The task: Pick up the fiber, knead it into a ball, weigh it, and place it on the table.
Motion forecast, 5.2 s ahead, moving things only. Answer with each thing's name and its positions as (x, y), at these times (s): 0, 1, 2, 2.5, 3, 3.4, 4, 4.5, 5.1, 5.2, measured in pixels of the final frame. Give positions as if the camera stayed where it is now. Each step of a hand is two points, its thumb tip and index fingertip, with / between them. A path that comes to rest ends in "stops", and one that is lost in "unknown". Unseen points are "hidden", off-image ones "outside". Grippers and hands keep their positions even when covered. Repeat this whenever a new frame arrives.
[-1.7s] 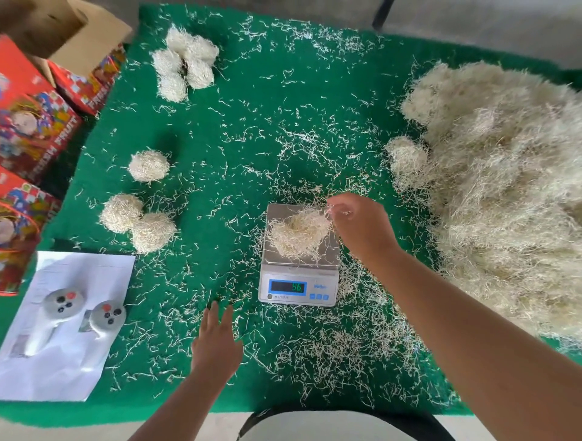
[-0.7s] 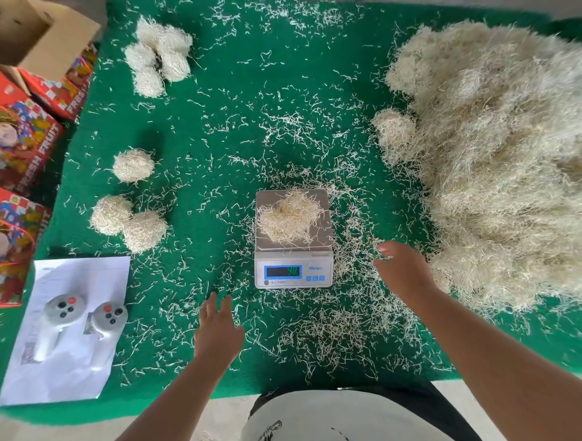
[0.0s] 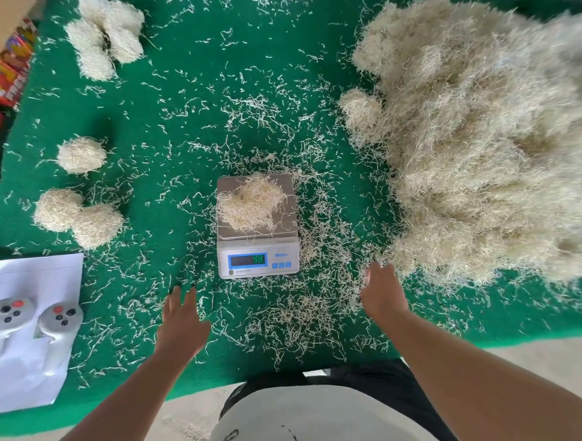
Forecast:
ball of pale fiber: (250, 204) (250, 204) (250, 204) (250, 204) (267, 216) (296, 197) outside outside outside outside
left hand: (202, 324)/(189, 287) (212, 320)/(191, 284) (196, 307)/(188, 286) (276, 191)/(249, 132) (264, 232)/(269, 216) (299, 185)/(315, 193) outside outside outside outside
right hand: (374, 290)/(369, 272) (284, 161)/(283, 151) (312, 194)/(303, 186) (331, 223)/(322, 216) (350, 244)/(340, 238) (268, 204)/(285, 156) outside/(491, 50) outside/(479, 71) outside/(560, 32) outside/(572, 24)

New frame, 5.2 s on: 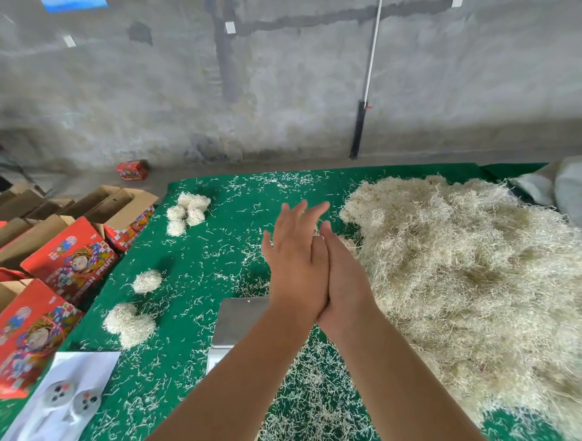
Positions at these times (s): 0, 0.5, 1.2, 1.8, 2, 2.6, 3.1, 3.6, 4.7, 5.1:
ball of pale fiber: (318, 250) (280, 282) (317, 271) (278, 317) (268, 341) (246, 317) (234, 314) (234, 314) (246, 348) (184, 308)
left hand: (312, 233)/(325, 204) (278, 249)/(309, 254) (313, 264)/(324, 248) (285, 285)/(303, 294) (263, 313)/(273, 322) (239, 328)/(243, 301) (196, 335)/(197, 323) (195, 339)/(197, 328) (227, 357)/(252, 338) (170, 313)/(184, 298)
right hand: (322, 223)/(294, 233) (281, 248)/(277, 249) (328, 252)/(289, 258) (278, 291)/(278, 307) (273, 306)/(268, 307) (296, 380)/(293, 392) (272, 360)/(275, 377) (261, 357)/(268, 375) (280, 402)/(287, 408) (273, 382)/(281, 390)

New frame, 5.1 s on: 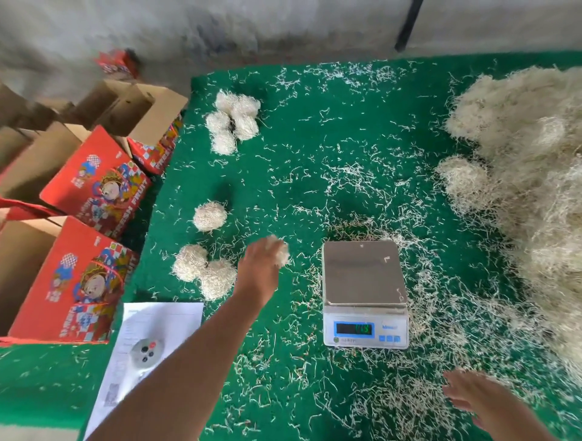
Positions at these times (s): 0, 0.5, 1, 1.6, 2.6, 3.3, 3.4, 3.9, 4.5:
ball of pale fiber: (275, 253) (245, 240) stops
left hand: (267, 263)/(282, 244) (281, 251)/(271, 226) (387, 283)/(365, 253) (544, 350)/(514, 304) outside outside outside outside outside
right hand: (450, 361)/(442, 362) (454, 385)/(443, 363) (498, 407)/(480, 386) outside outside outside outside outside outside

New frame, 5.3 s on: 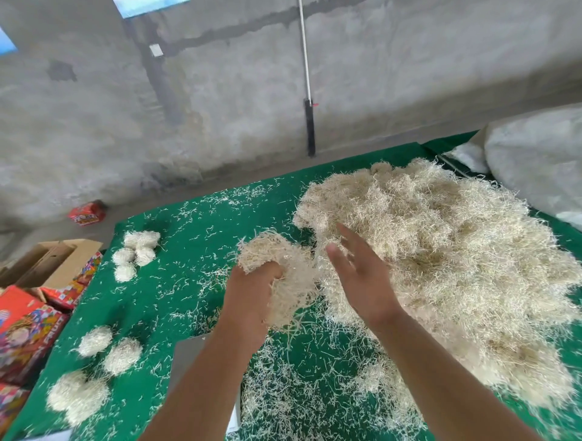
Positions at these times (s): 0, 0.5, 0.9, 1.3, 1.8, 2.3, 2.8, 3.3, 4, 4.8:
ball of pale fiber: (280, 275) (297, 289) (279, 303) (241, 294) (265, 325) (241, 345) (294, 342) (288, 344) (224, 393) (186, 356)
left hand: (285, 266)/(263, 264) (280, 281)/(299, 277) (272, 280)/(274, 304) (210, 255)/(225, 252) (243, 299)/(256, 289) (225, 306)/(227, 330) (288, 317)/(284, 288) (277, 319)/(249, 281) (212, 373)/(216, 373) (169, 383)/(163, 351)
right hand: (328, 244)/(337, 221) (309, 240)/(301, 274) (287, 283)/(265, 288) (244, 345)/(244, 371) (264, 343)/(250, 336) (258, 353)/(252, 354) (292, 318)/(257, 321) (277, 309)/(265, 315) (229, 386)/(250, 366) (232, 435)/(245, 434)

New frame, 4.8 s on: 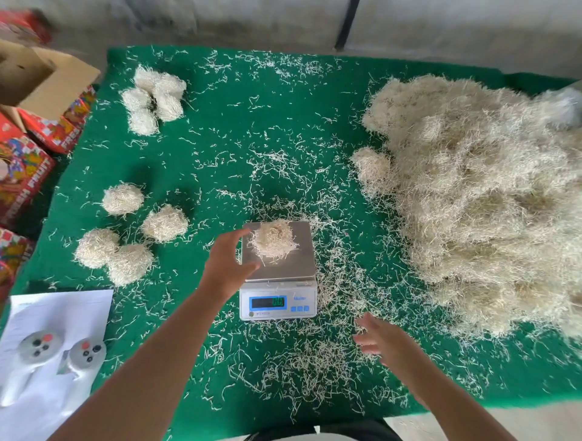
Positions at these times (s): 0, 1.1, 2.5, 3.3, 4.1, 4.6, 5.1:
ball of pale fiber: (274, 240) (274, 240) (168, 275) (158, 273) stops
ball of pale fiber: hidden hidden hidden hidden (452, 299) (468, 311) (460, 352)
left hand: (260, 265)/(250, 230) (246, 274)/(241, 252) (167, 291)/(165, 260) (233, 348)/(235, 340) (459, 312)/(441, 300) (456, 293)/(464, 299) (435, 330)/(430, 337)
right hand: (357, 326)/(353, 325) (346, 325)/(342, 332) (345, 338)/(343, 337) (416, 295)/(418, 279) (457, 317)/(453, 322) (535, 315)/(506, 316) (505, 249)/(484, 261)

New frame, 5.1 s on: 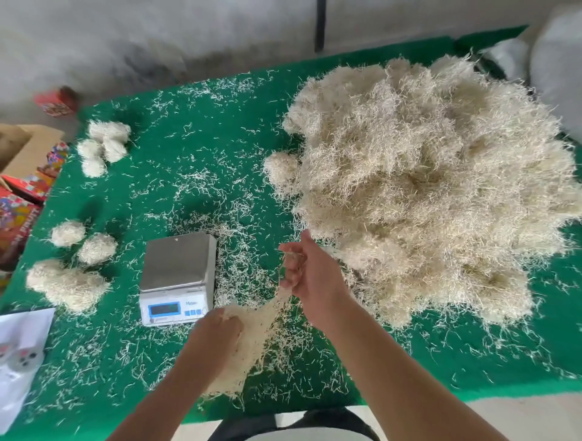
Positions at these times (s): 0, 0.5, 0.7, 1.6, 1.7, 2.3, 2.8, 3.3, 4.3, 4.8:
ball of pale fiber: (244, 341) (207, 311) (196, 309) (241, 229) (251, 224) (217, 229) (247, 252) (239, 276) (160, 259) (160, 259)
left hand: (239, 322)/(242, 329) (211, 285)/(219, 291) (198, 266)/(221, 273) (189, 182)/(232, 200) (220, 205)/(249, 214) (195, 181)/(200, 219) (205, 222)/(222, 203) (228, 300)/(227, 262) (121, 284)/(120, 272) (107, 309)/(111, 300)
right hand: (301, 236)/(278, 251) (201, 255)/(233, 288) (163, 287)/(208, 312) (214, 208)/(204, 239) (245, 198)/(233, 223) (156, 216)/(160, 231) (233, 215)/(205, 226) (235, 229)/(228, 254) (233, 296)/(235, 309) (225, 301)/(227, 310)

